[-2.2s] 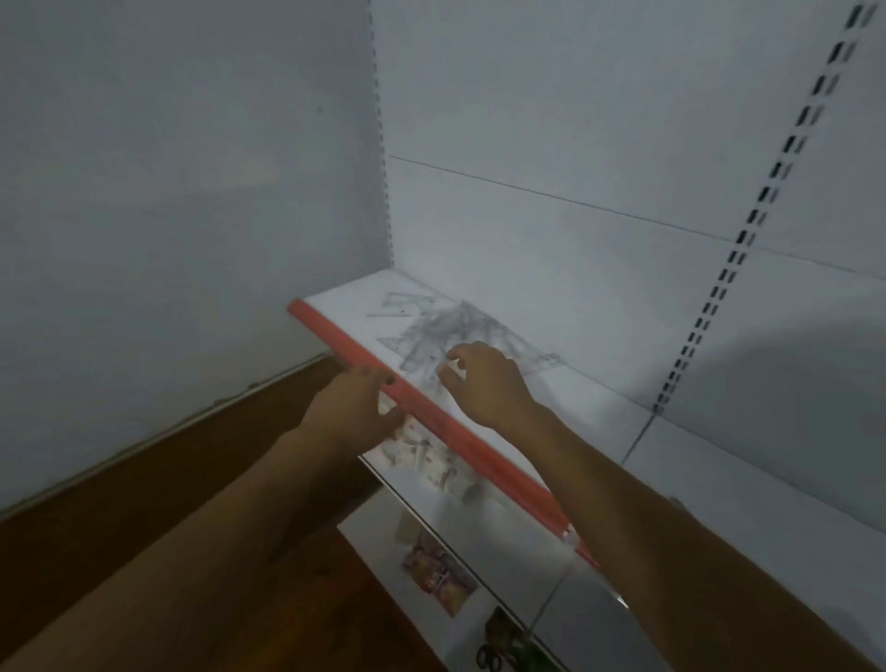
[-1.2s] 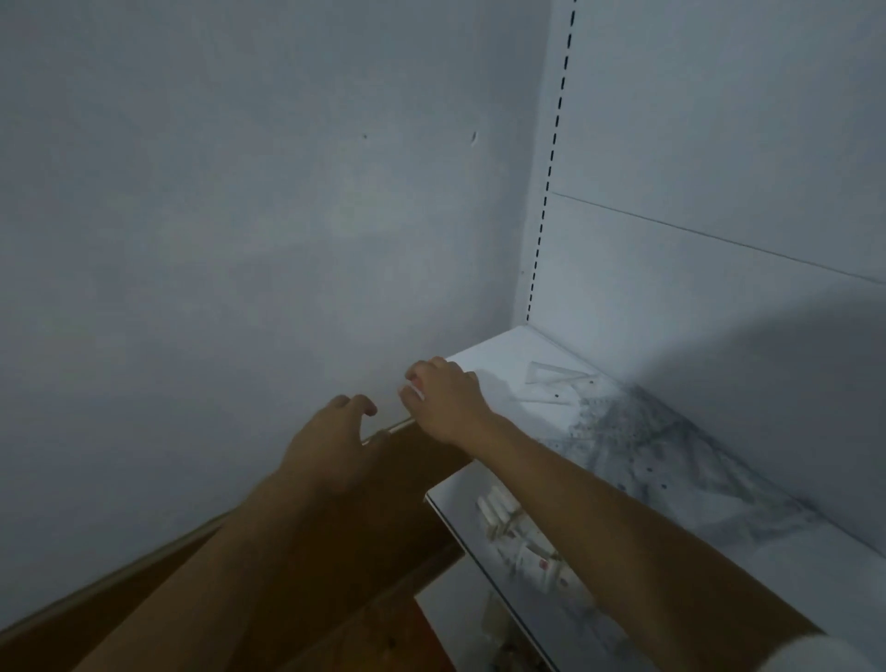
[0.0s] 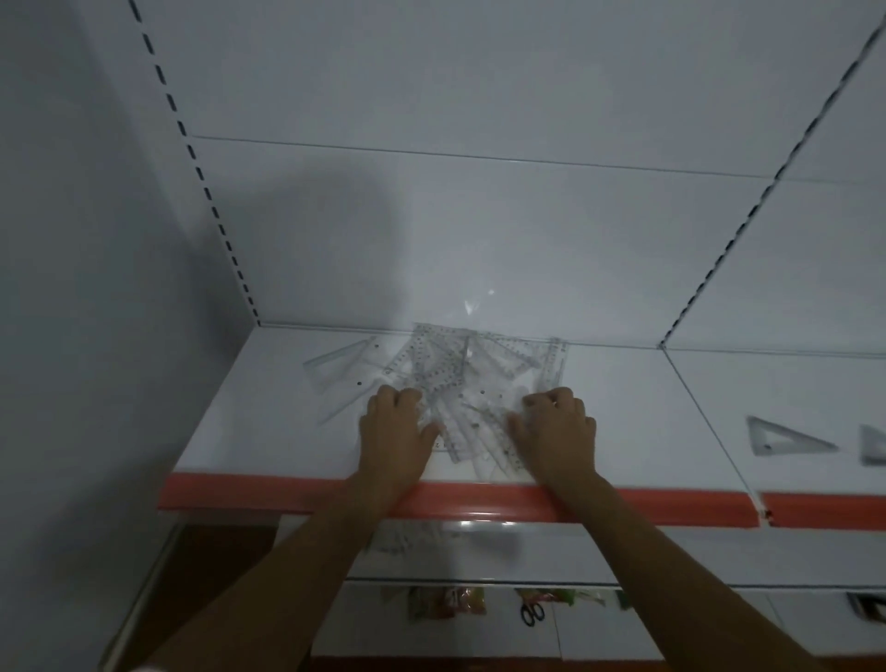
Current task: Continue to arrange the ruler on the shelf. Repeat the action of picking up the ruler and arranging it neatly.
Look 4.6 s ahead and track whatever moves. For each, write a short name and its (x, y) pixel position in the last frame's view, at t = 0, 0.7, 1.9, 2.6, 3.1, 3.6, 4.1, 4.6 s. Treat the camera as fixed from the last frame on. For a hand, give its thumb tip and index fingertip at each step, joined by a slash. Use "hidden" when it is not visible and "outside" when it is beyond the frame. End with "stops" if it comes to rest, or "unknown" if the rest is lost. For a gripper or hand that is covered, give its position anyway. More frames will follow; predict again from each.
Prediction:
clear straight stencil ruler: hidden (505, 340) (502, 343) (505, 353) (602, 334) outside outside outside
clear plastic set square: hidden hidden (449, 411) (454, 392) (534, 351) (795, 410) outside outside
left hand: (435, 417)/(417, 390) (471, 418)/(423, 414) (419, 383)/(423, 407) (435, 376)/(440, 384) (527, 370)/(533, 381) (840, 430)/(850, 446) outside outside
right hand: (510, 412)/(528, 401) (544, 400)/(546, 407) (542, 402)/(541, 405) (537, 399)/(546, 408) (635, 382)/(642, 395) outside outside outside

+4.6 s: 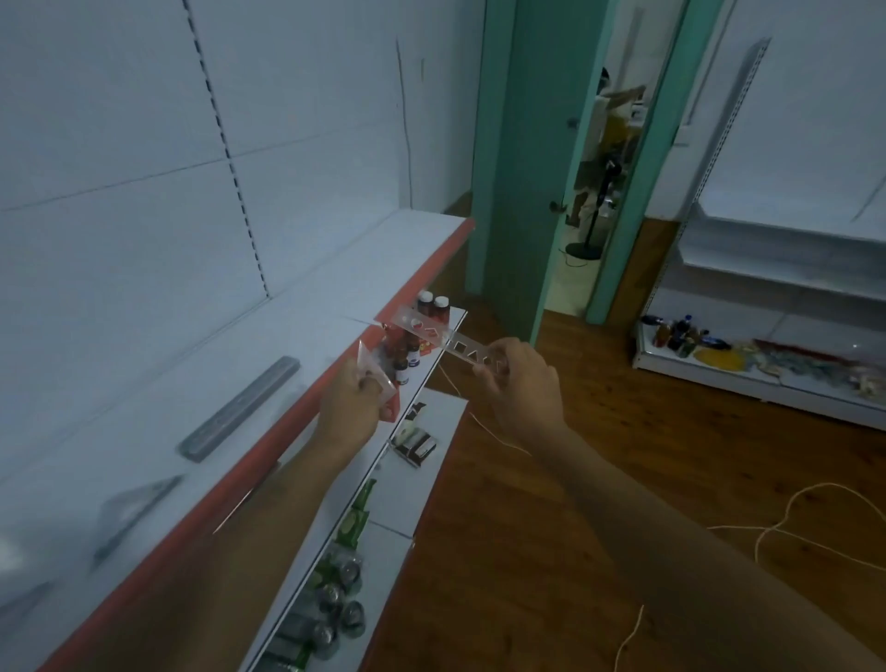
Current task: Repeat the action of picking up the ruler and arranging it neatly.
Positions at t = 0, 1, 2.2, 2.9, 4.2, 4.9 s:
clear straight stencil ruler: (446, 337) (279, 320) (231, 409) (233, 405) (250, 392) (250, 392)
clear plastic set square: (377, 377) (242, 357) (170, 424) (182, 410) outside (75, 535)
left hand: (372, 370)/(370, 358) (232, 377)/(239, 369) (146, 452)/(149, 454) (170, 434)/(171, 439) outside (42, 586)/(26, 592)
right hand: (474, 363)/(485, 350) (316, 320)/(314, 316) (263, 382)/(247, 382) (266, 386)/(252, 378) (61, 614)/(8, 629) (142, 509)/(122, 504)

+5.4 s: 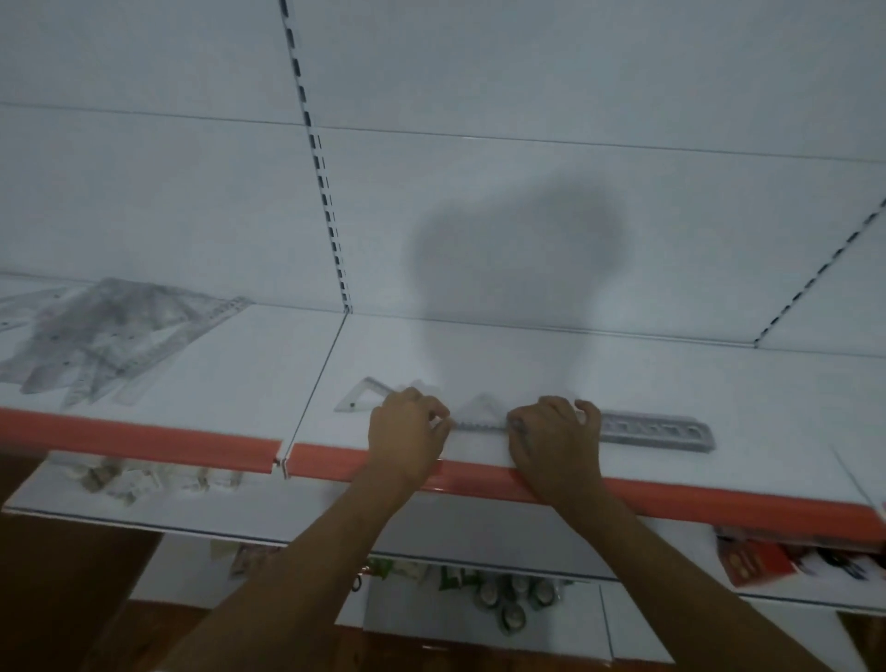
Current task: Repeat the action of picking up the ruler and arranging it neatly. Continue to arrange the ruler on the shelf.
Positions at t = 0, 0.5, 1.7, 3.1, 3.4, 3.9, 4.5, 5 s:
left hand: (451, 414)/(445, 407) (443, 425)/(436, 434) (63, 426)/(39, 386) outside (45, 337)/(41, 313) (40, 333)/(32, 311) (21, 332)/(11, 313) (24, 333)/(10, 312)
right hand: (520, 425)/(516, 426) (519, 436)/(514, 427) (112, 345)/(131, 325) (9, 301)/(44, 295) (115, 334)/(157, 327) (144, 352)/(174, 339) (120, 341)/(148, 341) (142, 329)/(142, 336)

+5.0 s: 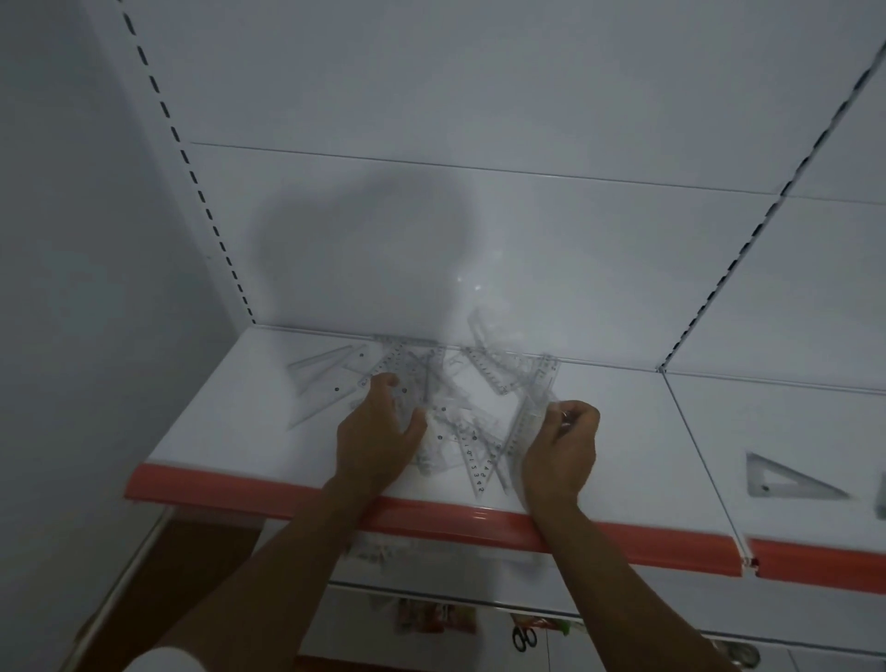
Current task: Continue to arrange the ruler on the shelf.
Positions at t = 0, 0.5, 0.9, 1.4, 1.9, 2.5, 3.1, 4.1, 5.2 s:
clear straight stencil ruler: (512, 363) (499, 363) (504, 353) (746, 442) outside outside outside outside outside
clear plastic set square: (407, 395) (410, 394) (445, 375) (710, 462) outside outside outside outside outside
left hand: (421, 406)/(397, 381) (425, 409)/(400, 382) (458, 380)/(440, 361) (736, 454)/(726, 443) outside outside outside outside outside
right hand: (557, 404)/(557, 412) (532, 401)/(530, 414) (558, 398)/(548, 401) (835, 522)/(820, 515) outside outside outside outside outside

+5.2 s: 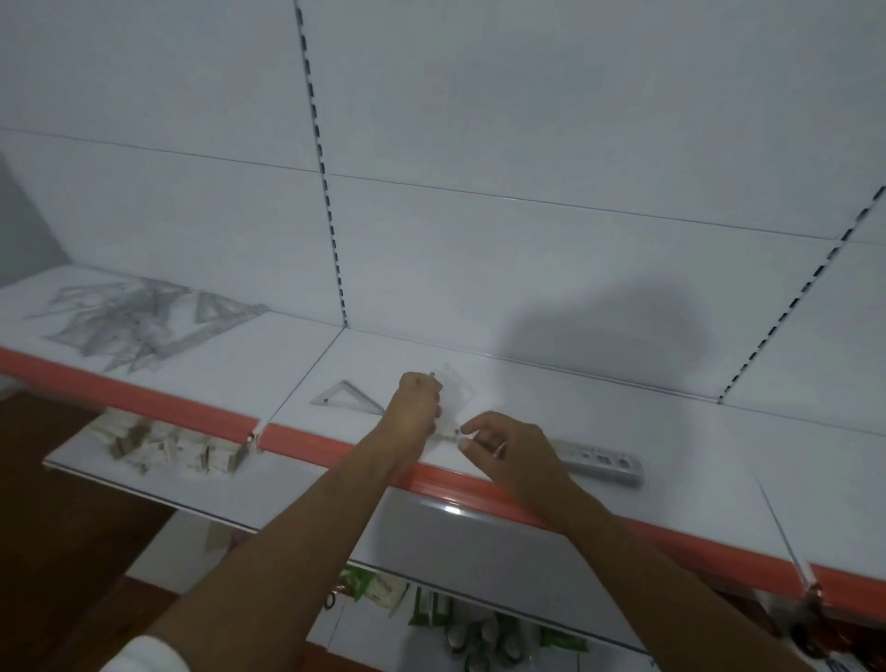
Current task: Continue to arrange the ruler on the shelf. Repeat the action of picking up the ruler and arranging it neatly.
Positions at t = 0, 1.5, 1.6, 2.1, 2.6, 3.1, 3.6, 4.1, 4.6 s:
clear plastic set square: (451, 399) (437, 421) (438, 419) (437, 422) (437, 422) hidden hidden hidden hidden
left hand: (432, 382)/(440, 387) (416, 428)/(416, 412) (416, 429)/(416, 414) (414, 418)/(421, 408) (407, 425)/(421, 402) (160, 424)/(148, 405) outside outside outside
right hand: (460, 443)/(461, 435) (449, 430)/(456, 414) (449, 433)/(457, 426) (449, 428)/(454, 415) (450, 430)/(452, 412) (179, 363)/(193, 350) outside outside outside

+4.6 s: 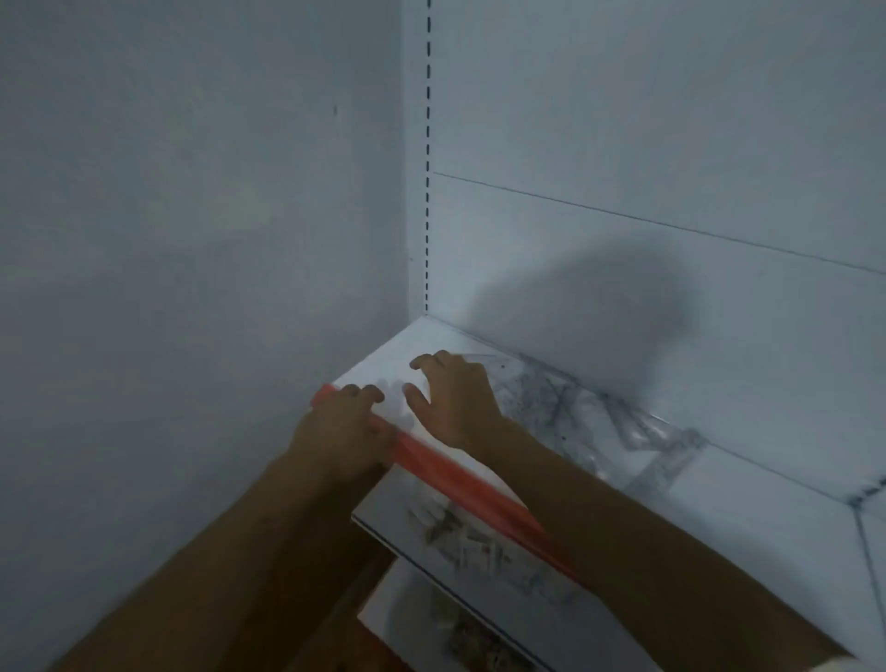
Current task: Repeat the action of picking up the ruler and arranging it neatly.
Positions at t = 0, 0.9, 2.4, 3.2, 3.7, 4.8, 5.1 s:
clear plastic set square: hidden hidden (524, 419) (559, 406) (802, 530) hidden outside
left hand: (399, 422)/(383, 387) (541, 443)/(522, 411) (496, 425)/(508, 405) (559, 424)/(553, 435) (801, 550)/(793, 545) unknown
right hand: (406, 383)/(415, 365) (580, 456)/(608, 449) (619, 459)/(620, 437) (632, 452)/(640, 457) (841, 594)/(861, 558) unknown

